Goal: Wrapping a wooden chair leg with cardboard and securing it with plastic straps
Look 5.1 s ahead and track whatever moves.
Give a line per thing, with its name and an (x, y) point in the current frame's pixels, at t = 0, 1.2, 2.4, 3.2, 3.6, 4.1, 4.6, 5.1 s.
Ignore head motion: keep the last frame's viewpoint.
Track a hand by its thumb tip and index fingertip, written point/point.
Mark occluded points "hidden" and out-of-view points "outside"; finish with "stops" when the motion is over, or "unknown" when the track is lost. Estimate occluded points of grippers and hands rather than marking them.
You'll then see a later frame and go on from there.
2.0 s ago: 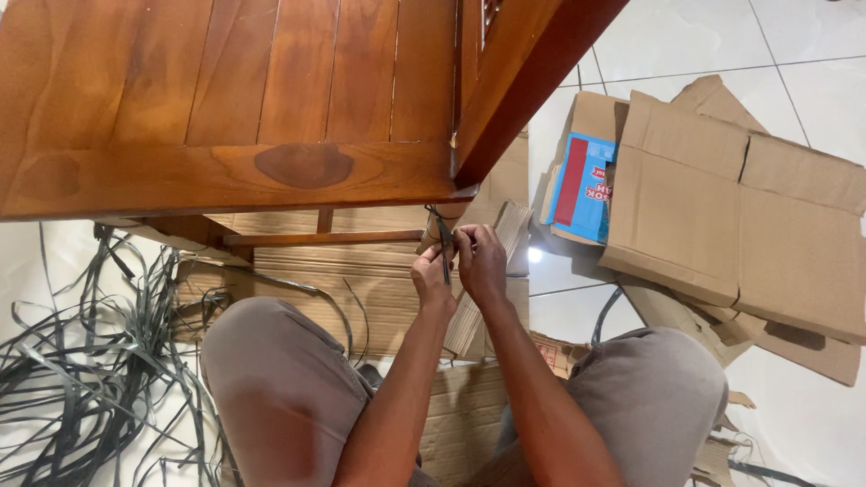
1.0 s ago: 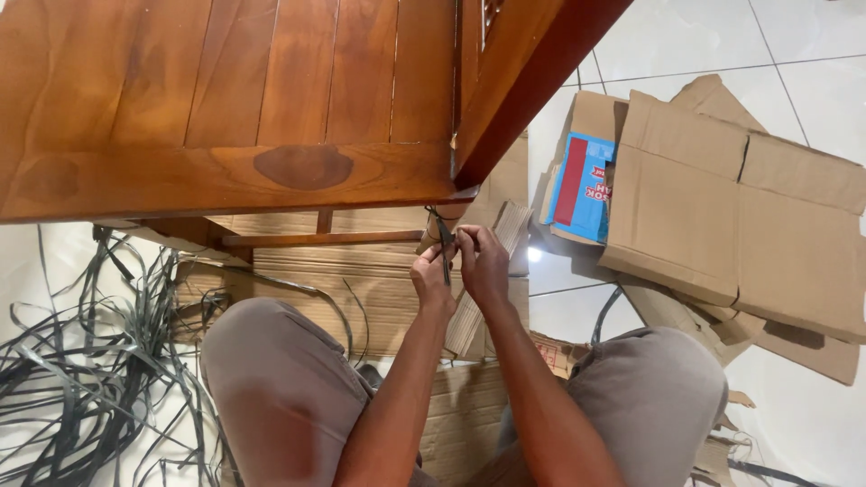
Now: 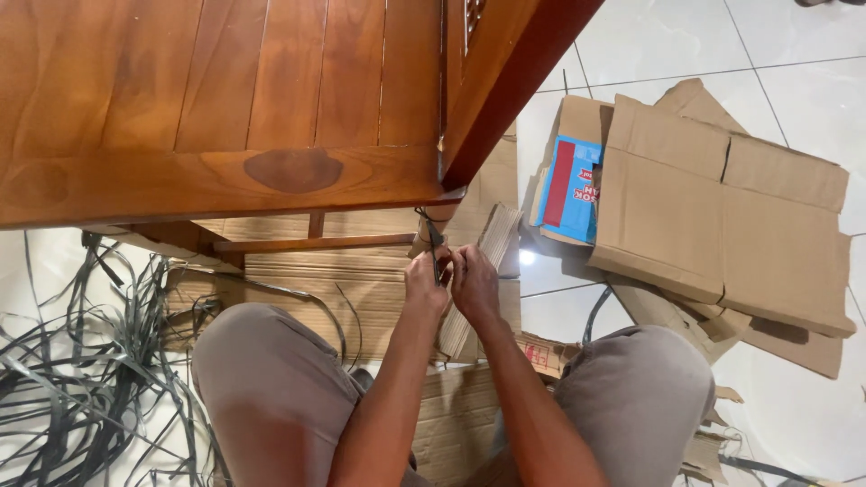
short thin black plastic strap: (356, 318) (356, 318) (321, 334) (329, 316) (357, 331) (398, 328) (427, 326) (450, 331)
folded corrugated cardboard strip: (498, 246) (498, 246) (498, 246) (498, 246) (498, 246) (498, 246) (498, 246) (480, 267)
knotted black plastic strap: (444, 262) (419, 247) stops
left hand: (447, 250)/(441, 251) (406, 285)/(396, 279) (361, 354)/(358, 343) (343, 308)/(334, 300) (360, 307)/(353, 303) (399, 294)/(394, 291) (422, 299)/(418, 296) (447, 321)/(441, 323)
right hand: (453, 253)/(456, 263) (427, 309)/(435, 308) (384, 324)/(388, 322) (370, 315)/(367, 308) (372, 326)/(374, 323) (407, 342)/(410, 336) (427, 325)/(429, 328) (454, 320)/(457, 323)

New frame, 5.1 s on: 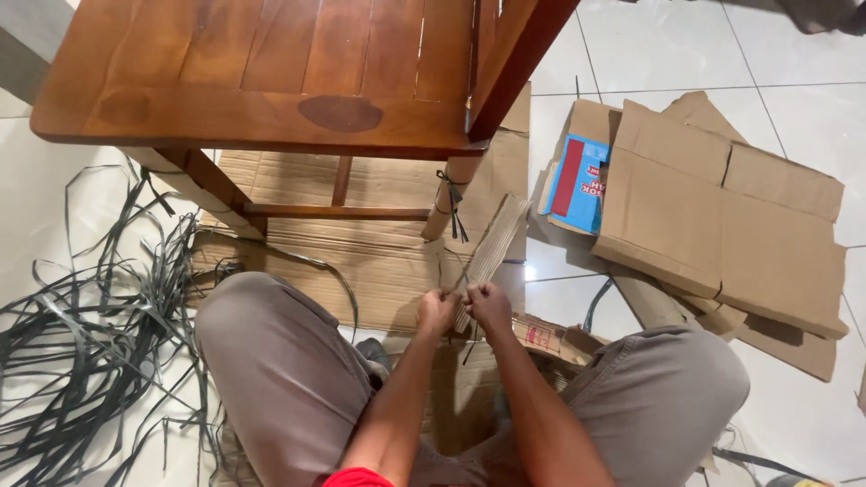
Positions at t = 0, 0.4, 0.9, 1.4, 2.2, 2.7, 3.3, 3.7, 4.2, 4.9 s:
short thin black plastic strap: (463, 296) (473, 306) (451, 254) (443, 241) (434, 249) (435, 252) (441, 245) (439, 245) stops
folded corrugated cardboard strip: (490, 254) (484, 248) (480, 228) stops
left hand: (459, 293)/(453, 297) (475, 318)/(473, 311) (430, 250)/(427, 243) (440, 249)/(441, 256) (427, 236)/(422, 250) (429, 242)/(426, 251) (423, 258)/(422, 252) (439, 248)/(437, 246) (437, 247)/(436, 249) (434, 257)/(433, 253)
right hand: (467, 288)/(469, 293) (480, 284)/(477, 287) (476, 244)/(474, 240) (458, 236)/(456, 236) (455, 233)/(457, 242) (455, 236)/(458, 242) (454, 233)/(457, 243) (450, 253)/(446, 244) (442, 253)/(438, 253) (441, 235)/(440, 235)

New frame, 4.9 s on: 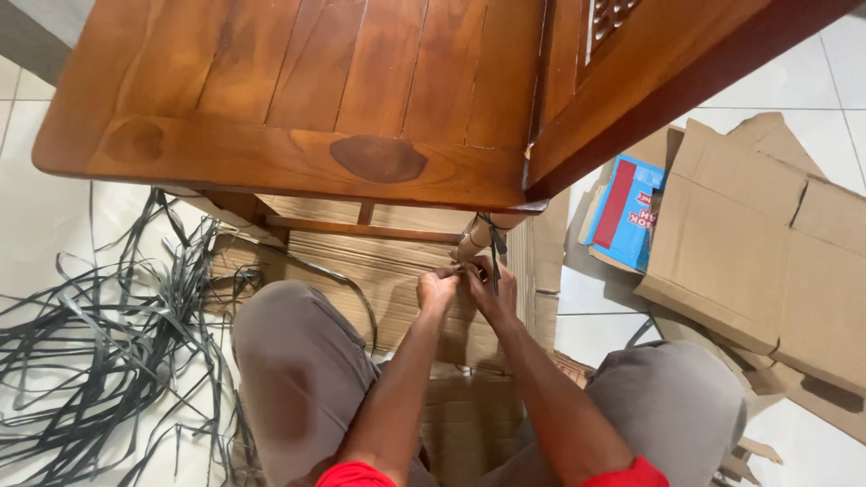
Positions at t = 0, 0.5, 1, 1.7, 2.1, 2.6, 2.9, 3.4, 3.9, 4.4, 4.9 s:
right hand: (471, 267)/(470, 265) (462, 265)/(461, 267) (471, 277)/(469, 275) (471, 274)/(469, 269) (473, 275)/(468, 269) (470, 266)/(470, 268) (471, 267)/(470, 268) (471, 267)/(470, 266) (472, 273)/(470, 269) (484, 265)/(485, 267) (491, 255)/(490, 263)

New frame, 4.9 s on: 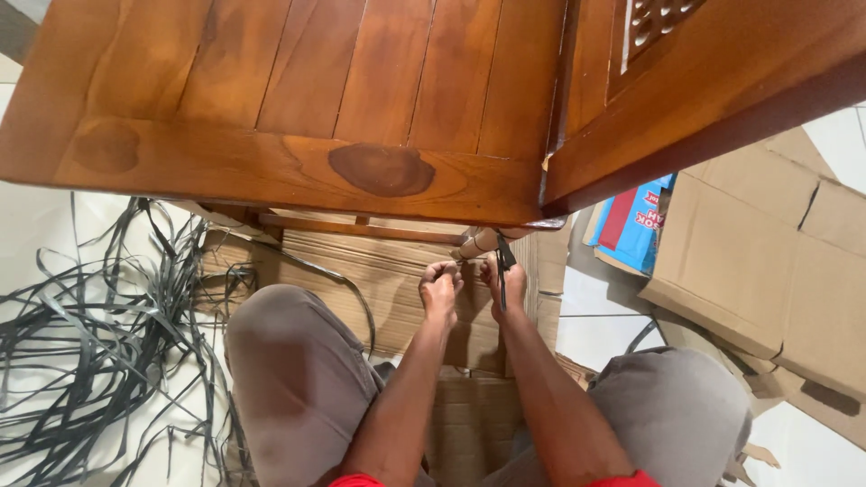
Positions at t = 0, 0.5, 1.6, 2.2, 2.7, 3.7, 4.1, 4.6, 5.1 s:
left hand: (455, 265)/(451, 263) (458, 266)/(456, 262) (456, 267)/(453, 261) (467, 275)/(465, 274) (464, 283)/(464, 281) (463, 286)/(465, 280) (458, 268)/(461, 268) stops
right hand: (490, 256)/(489, 263) (485, 259)/(485, 267) (496, 255)/(498, 256) (473, 283)/(469, 296) (471, 289)/(470, 295) (473, 277)/(469, 270) (473, 276)/(473, 271) (472, 273)/(475, 271) (473, 265)/(477, 267)

